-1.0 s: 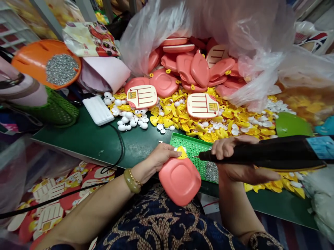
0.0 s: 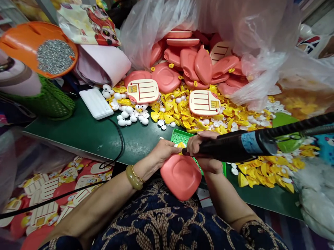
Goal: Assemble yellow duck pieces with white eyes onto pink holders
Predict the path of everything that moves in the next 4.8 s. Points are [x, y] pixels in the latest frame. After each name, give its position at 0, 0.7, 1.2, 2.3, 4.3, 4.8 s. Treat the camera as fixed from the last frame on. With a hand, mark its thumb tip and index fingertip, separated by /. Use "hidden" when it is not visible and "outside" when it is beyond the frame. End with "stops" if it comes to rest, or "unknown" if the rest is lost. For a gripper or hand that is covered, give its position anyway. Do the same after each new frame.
black electric screwdriver: [232, 147] [239, 148] [234, 148] [235, 136] [307, 133] [307, 133]
pink holder with cream face: [205, 103] [205, 103] [205, 103] [205, 103] [205, 103] [198, 97]
yellow duck front half: hidden hidden hidden hidden [219, 134] [208, 109]
right hand: [217, 170]/[196, 135] [229, 159]/[218, 141] [224, 159]/[216, 141] [226, 157]/[208, 131] [224, 122]/[220, 124] [209, 99]/[208, 100]

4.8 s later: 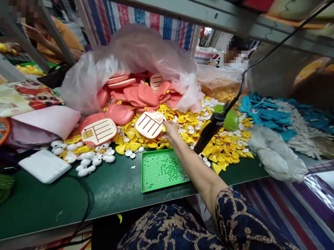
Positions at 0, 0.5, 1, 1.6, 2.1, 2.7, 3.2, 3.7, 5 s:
pink holder with cream face: [150, 124] [129, 177] [144, 180] [138, 206] [152, 205] [136, 218] [141, 221] [147, 221] [148, 204]
yellow duck front half: [164, 128] [155, 168] [169, 173] [183, 177] [154, 170] [156, 168] [155, 165] [150, 184] [149, 171]
right hand: [162, 121]/[162, 122] [147, 158]/[144, 156] [202, 151]/[205, 149] [180, 178]/[187, 180] [141, 185]/[132, 196] [157, 168]/[149, 169] [153, 169]/[152, 165] [155, 185]/[153, 186] [155, 182]/[151, 173]

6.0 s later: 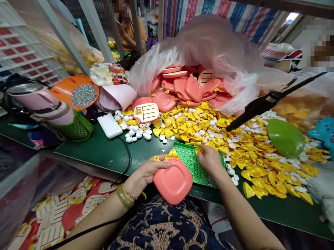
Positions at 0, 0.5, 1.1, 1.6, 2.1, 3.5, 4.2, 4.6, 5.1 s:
pink holder with cream face: [173, 181] [164, 182] [174, 185] [175, 189] [177, 188] [135, 184] [142, 168] [143, 172] [147, 176]
yellow duck front half: [172, 155] [163, 156] [173, 158] hidden hidden hidden hidden hidden hidden
yellow duck back half: [197, 151] [189, 158] [185, 154] [178, 163] [182, 167] [137, 160] [163, 175] [164, 180] [164, 180]
white eyes piece: hidden hidden hidden hidden hidden [145, 137] [167, 166] [165, 172] [165, 174]
left hand: [175, 165]/[176, 160] [164, 167]/[167, 160] [177, 170]/[180, 161] [183, 175]/[186, 165] [182, 172]/[185, 165] [135, 165]/[139, 160] [157, 179]/[164, 163] [159, 184]/[166, 167] [158, 185]/[167, 169]
right hand: [201, 150]/[199, 148] [191, 155]/[186, 148] [188, 159]/[184, 150] [187, 169]/[180, 160] [187, 171]/[185, 157] [145, 142]/[145, 138] [171, 170]/[163, 163] [172, 173]/[161, 170] [172, 174]/[161, 172]

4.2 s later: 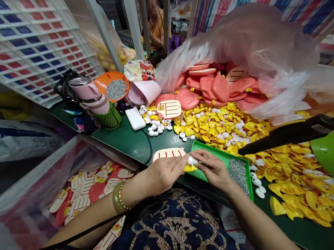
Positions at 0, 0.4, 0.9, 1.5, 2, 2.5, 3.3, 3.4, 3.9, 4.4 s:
black electric screwdriver: [287, 135] [287, 135] [287, 135] [287, 135] [287, 135] [287, 135] [294, 112] [289, 116] [293, 143] [264, 147]
pink holder with cream face: [169, 158] [170, 162] [173, 166] [176, 166] hidden hidden [199, 156] [204, 166] [208, 175] [207, 175]
yellow duck back half: [190, 168] [190, 173] [190, 173] [192, 172] [194, 167] [189, 160] [202, 135] [206, 143] [207, 152] [206, 153]
white eyes piece: [192, 160] [191, 166] [191, 167] [192, 168] [194, 162] [194, 155] [199, 130] [204, 139] [204, 149] [204, 149]
left hand: [182, 171]/[192, 156] [184, 176]/[194, 161] [183, 177]/[195, 163] [185, 174]/[195, 164] [189, 169]/[197, 167] [190, 166]/[195, 164] [206, 141]/[203, 134] [210, 147]/[207, 143] [209, 156]/[208, 154] [208, 156]/[207, 154]
right hand: [195, 164]/[189, 156] [197, 168]/[188, 163] [197, 169]/[188, 165] [200, 170]/[192, 163] [191, 171]/[191, 156] [189, 169]/[194, 146] [259, 119]/[288, 115] [263, 116]/[272, 116] [271, 151]/[261, 135] [254, 155]/[239, 139]

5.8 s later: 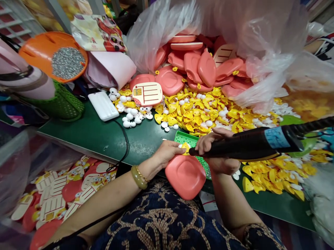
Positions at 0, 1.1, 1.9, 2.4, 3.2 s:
black electric screwdriver: [248, 144] [268, 146] [264, 145] [270, 148] hidden
right hand: [235, 168]/[216, 132] [248, 157]/[236, 137] [244, 154]/[234, 136] [247, 159]/[228, 127] [219, 150]/[207, 127]

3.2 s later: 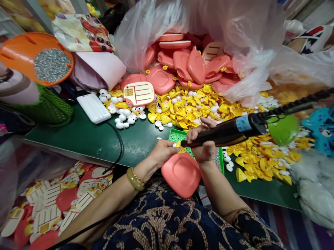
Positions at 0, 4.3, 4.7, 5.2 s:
black electric screwdriver: [224, 133] [305, 132] stops
pink holder with cream face: [139, 94] [120, 139] [144, 171] [165, 175]
right hand: [208, 143]/[196, 123] [140, 134]/[133, 134] [154, 156]/[152, 163] [189, 124]/[192, 121]

